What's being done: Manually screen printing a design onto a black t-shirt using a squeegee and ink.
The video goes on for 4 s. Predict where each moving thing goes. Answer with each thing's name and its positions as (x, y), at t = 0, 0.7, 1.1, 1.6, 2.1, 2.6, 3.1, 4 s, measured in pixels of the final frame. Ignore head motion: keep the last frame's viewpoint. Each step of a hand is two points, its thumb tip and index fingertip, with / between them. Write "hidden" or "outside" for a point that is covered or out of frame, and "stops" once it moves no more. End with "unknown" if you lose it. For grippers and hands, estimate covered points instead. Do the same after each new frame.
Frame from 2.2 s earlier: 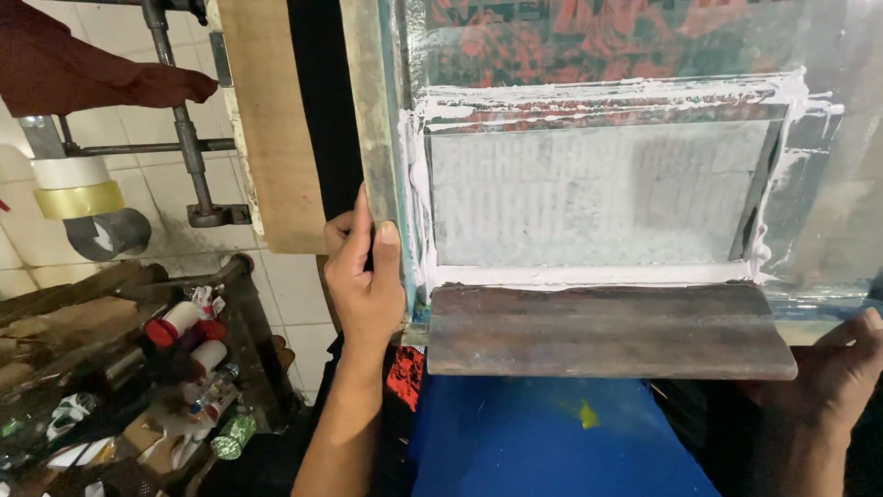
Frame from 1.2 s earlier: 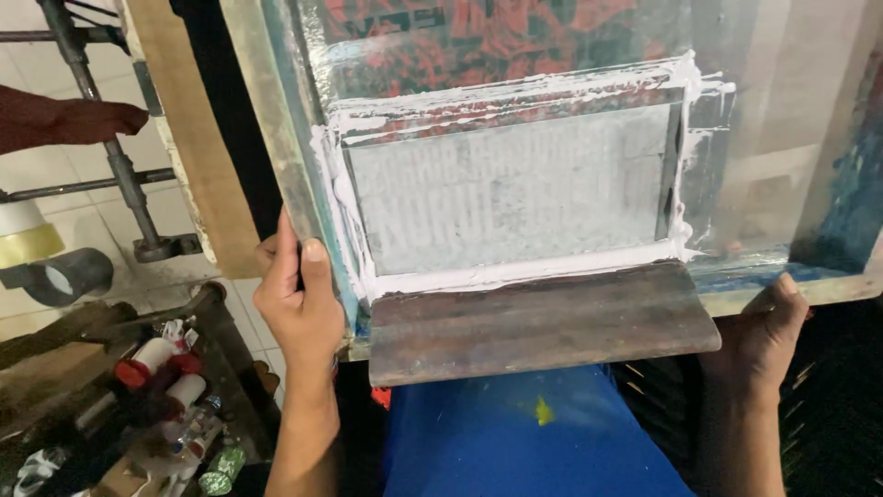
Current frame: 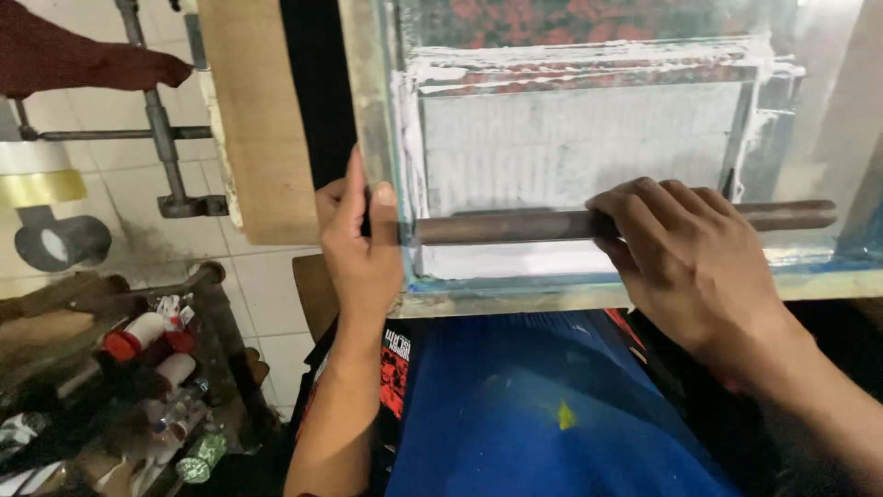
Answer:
wooden screen printing frame: (642, 97) (617, 83) (634, 76) (618, 61) (585, 80) (589, 74) (621, 71) (671, 71)
dark wooden squeegee: (614, 225) (628, 262) (630, 155) (626, 193) (607, 259) (608, 197) (623, 105) (595, 300)
right hand: (597, 256)/(596, 223) (610, 279)/(590, 258) (596, 152)/(600, 156) (615, 186)/(587, 173) (614, 259)/(568, 241) (605, 183)/(575, 182) (603, 92)/(597, 94) (616, 366)/(625, 282)

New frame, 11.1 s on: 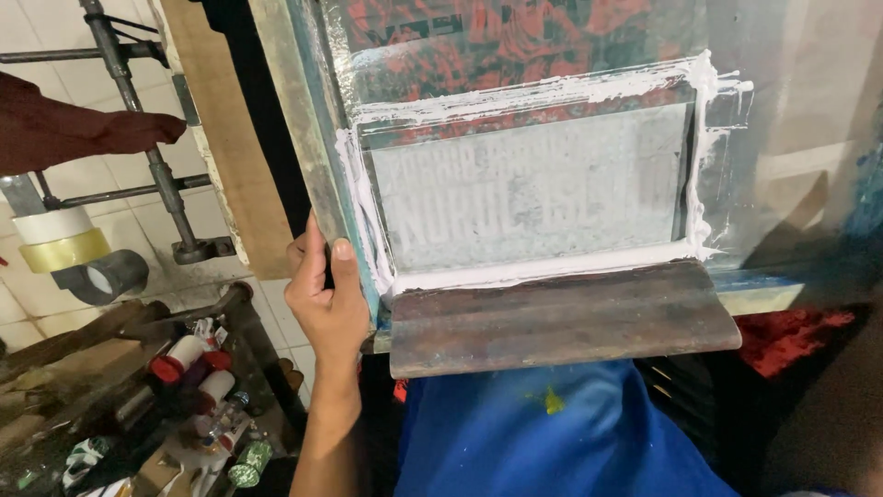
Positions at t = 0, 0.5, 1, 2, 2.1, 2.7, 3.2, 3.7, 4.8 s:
wooden screen printing frame: (593, 110) (579, 110) (561, 113) (581, 117) (587, 121) (592, 116) (588, 119) (587, 125) (537, 139)
dark wooden squeegee: (561, 320) (561, 320) (561, 320) (561, 320) (561, 320) (561, 320) (561, 320) (561, 320) (549, 293)

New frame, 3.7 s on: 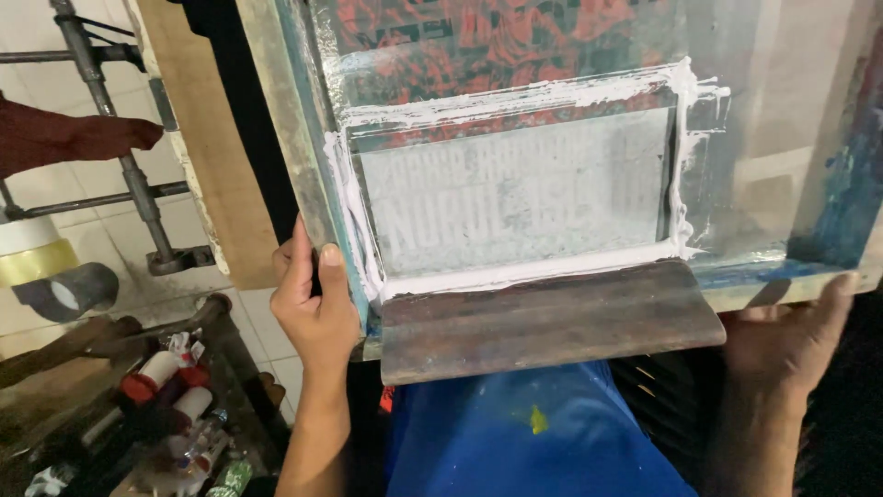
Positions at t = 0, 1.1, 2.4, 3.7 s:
wooden screen printing frame: (579, 117) (534, 125) (520, 118) (570, 108)
dark wooden squeegee: (549, 323) (544, 287) (548, 275) (529, 319)
right hand: (838, 280)/(818, 262) (530, 298)/(516, 280) (544, 280)/(505, 273) (658, 318)/(719, 209)

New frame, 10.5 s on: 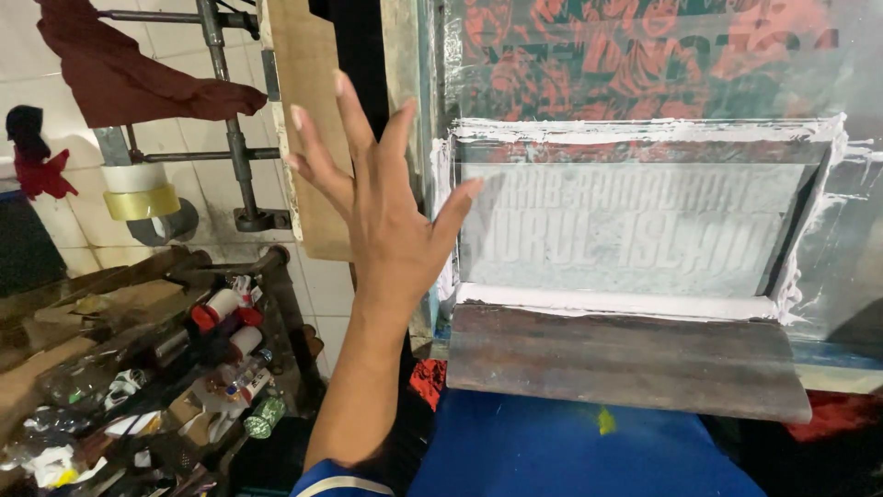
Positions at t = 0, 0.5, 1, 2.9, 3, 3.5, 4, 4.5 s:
wooden screen printing frame: hidden hidden (712, 149) (655, 162) (655, 160) (676, 156) (678, 155) (700, 157)
left hand: (475, 181)/(413, 113) (508, 222)/(419, 113) (412, 211)/(383, 161) (411, 211)/(391, 161) (411, 211)/(392, 161) (404, 214)/(381, 163) stops

